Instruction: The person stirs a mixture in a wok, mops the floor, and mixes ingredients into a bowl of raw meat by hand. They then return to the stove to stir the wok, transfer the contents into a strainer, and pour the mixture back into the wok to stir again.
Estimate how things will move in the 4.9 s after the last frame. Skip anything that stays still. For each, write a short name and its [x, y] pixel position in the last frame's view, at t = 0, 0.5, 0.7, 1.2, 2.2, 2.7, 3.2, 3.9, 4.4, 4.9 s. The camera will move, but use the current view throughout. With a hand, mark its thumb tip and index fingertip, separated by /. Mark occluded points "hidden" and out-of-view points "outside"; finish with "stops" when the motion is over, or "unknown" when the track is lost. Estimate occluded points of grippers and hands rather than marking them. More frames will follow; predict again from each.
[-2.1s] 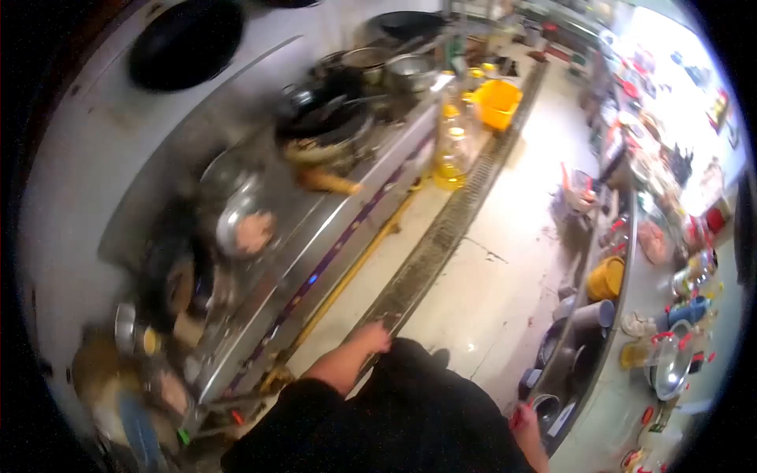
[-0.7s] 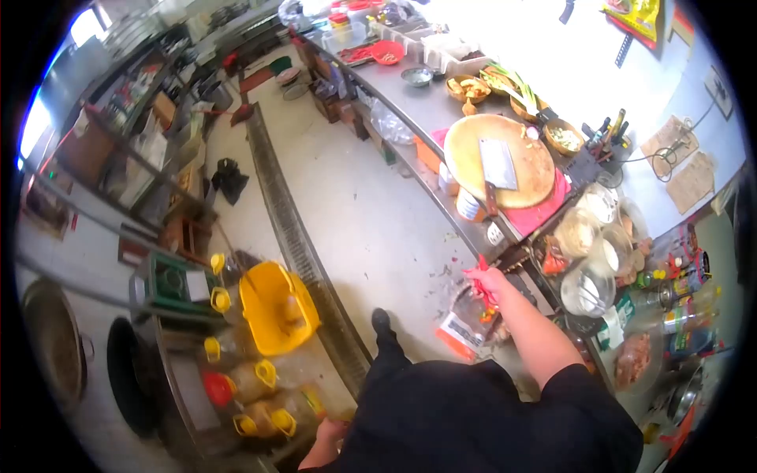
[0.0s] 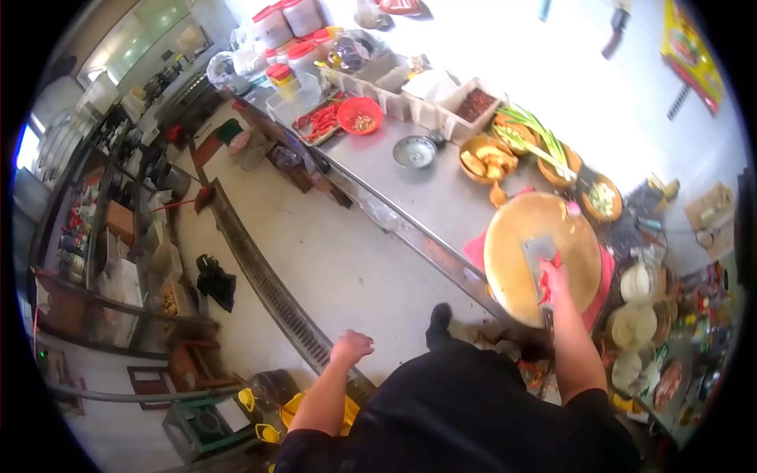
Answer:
bunch of red chili peppers: [548, 277] [541, 207] [544, 215] [544, 215] [544, 215] hidden hidden hidden hidden hidden
small red onion: hidden hidden [418, 199] [451, 190] hidden hidden hidden hidden hidden hidden
left hand: [368, 351]/[367, 345] [394, 232]/[392, 210] [414, 208]/[423, 189] [445, 202]/[462, 183] [487, 398]/[493, 391] outside [551, 451]/[555, 443] [632, 466]/[634, 461] outside/[634, 472] unknown
right hand: [543, 262]/[545, 264] [535, 208]/[547, 202] [529, 234]/[545, 229] [407, 402]/[403, 408] outside outside outside outside unknown

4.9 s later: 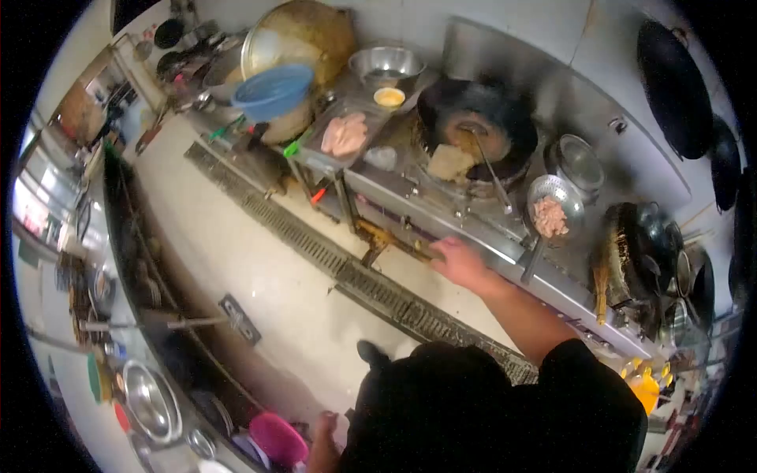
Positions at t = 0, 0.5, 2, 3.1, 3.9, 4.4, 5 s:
long-handled metal ladle: [487, 163] [482, 134] [484, 122] hidden hidden hidden hidden
left hand: [337, 413]/[336, 413] [294, 312]/[289, 311] [303, 275]/[300, 277] [315, 271]/[311, 272] [225, 326]/[226, 331] [246, 347]/[254, 354] [301, 362]/[311, 365]
right hand: [438, 260]/[437, 247] [501, 187]/[503, 168] [494, 180]/[500, 162] [395, 160]/[395, 149] [214, 212]/[210, 208] [178, 238]/[176, 239] [182, 332]/[181, 338]

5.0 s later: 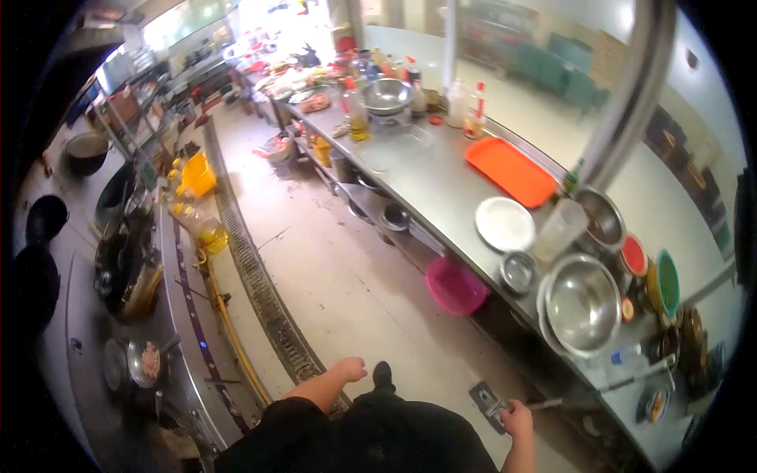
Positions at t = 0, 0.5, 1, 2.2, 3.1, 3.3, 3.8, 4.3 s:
left hand: [365, 372]/[361, 366] [312, 337]/[308, 339] [336, 335]/[333, 330] [492, 397]/[495, 388] [537, 463]/[540, 453] outside [574, 470]/[574, 465] [617, 467]/[616, 462]
right hand: [502, 412]/[511, 404] [479, 381]/[480, 382] [479, 401]/[484, 396] outside outside outside outside outside

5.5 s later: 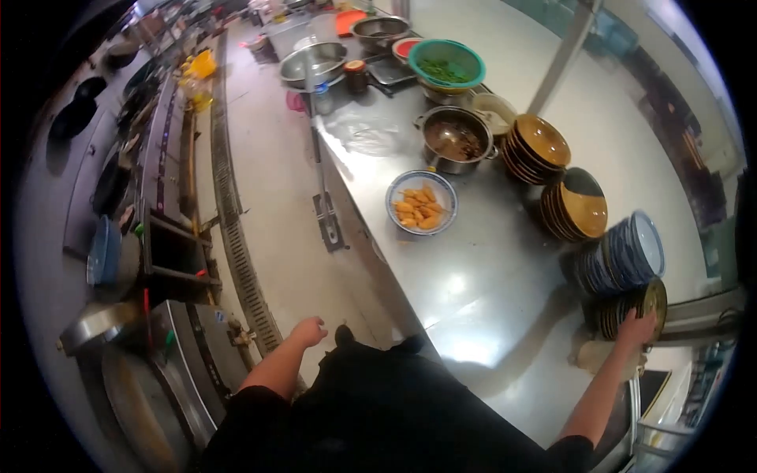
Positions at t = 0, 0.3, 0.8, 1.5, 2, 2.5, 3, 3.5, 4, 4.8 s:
cream bowl with a yellow patch: [407, 48] [407, 48] [407, 48] [407, 48] [407, 48] [407, 45] [426, 59] [432, 34] [314, 3] [196, 75]
left hand: [326, 332]/[320, 324] [301, 345]/[296, 338] [268, 378]/[266, 379] [229, 286]/[227, 288] [209, 200]/[209, 201] [219, 122]/[219, 122] [225, 109]/[224, 110] [242, 91]/[243, 91] [230, 98]/[231, 99] [184, 77]/[190, 79]
right hand: [634, 311]/[651, 308] [503, 310]/[524, 292] [370, 286]/[375, 269] [267, 175]/[272, 168] [251, 64]/[255, 64] [370, 41]/[377, 43] [398, 48]/[404, 50] [408, 11]/[413, 14] [281, 6]/[281, 3] [199, 60]/[195, 58]

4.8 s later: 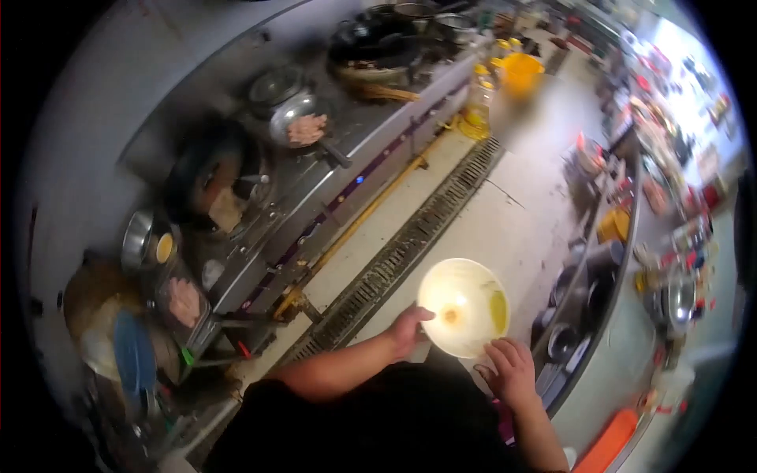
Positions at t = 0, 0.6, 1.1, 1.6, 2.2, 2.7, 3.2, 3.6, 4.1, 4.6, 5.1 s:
cream bowl with a yellow patch: [464, 307] [340, 237] [316, 190] [310, 188] [290, 102] [296, 126] [308, 188] [313, 201] [315, 199] [312, 160] [366, 103]
perforated metal strainer: [300, 122] [300, 122] [294, 112] [294, 97] [277, 67] [274, 60] [293, 94] [275, 39] [256, 64] [284, 100] [285, 96]
pile of raw meat pieces: [306, 129] [306, 129] [302, 122] [307, 108] [293, 94] [297, 124] [299, 171] [302, 179] [303, 179] [303, 146] [360, 91]
left hand: [430, 318]/[441, 307] [326, 248]/[330, 243] [301, 199]/[305, 194] [302, 181]/[303, 186] [291, 114]/[287, 116] [294, 141]/[293, 136] [303, 194]/[304, 192] [311, 204]/[309, 203] [314, 204]/[312, 204] [310, 172]/[308, 171] [352, 116]/[354, 110]
right hand: [486, 367]/[491, 351] [412, 186]/[411, 183] [342, 153]/[342, 162] [357, 108]/[356, 112] [358, 77]/[353, 74] [358, 72]/[350, 69] [361, 104]/[361, 110] [311, 56]/[307, 59] [305, 74]/[306, 78] [354, 119]/[357, 123] [405, 85]/[405, 91]

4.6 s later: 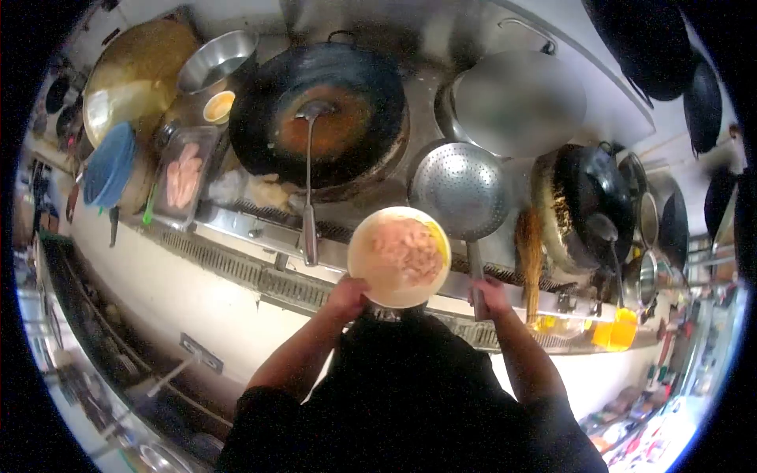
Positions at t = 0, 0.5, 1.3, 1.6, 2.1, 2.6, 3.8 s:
cream bowl with a yellow patch: [399, 257] [498, 317] [554, 459] [564, 467] outside [595, 470] outside
pile of raw meat pieces: [406, 251] [528, 331] outside outside outside outside outside
left hand: [371, 291]/[375, 278] [458, 333]/[475, 317] [548, 459]/[553, 453] [570, 459]/[569, 458] [582, 469]/[578, 469] [599, 468]/[597, 465] outside/[597, 472]
right hand: [477, 284]/[473, 286] [532, 349]/[527, 343] outside/[569, 472] [567, 467]/[572, 467] outside outside outside

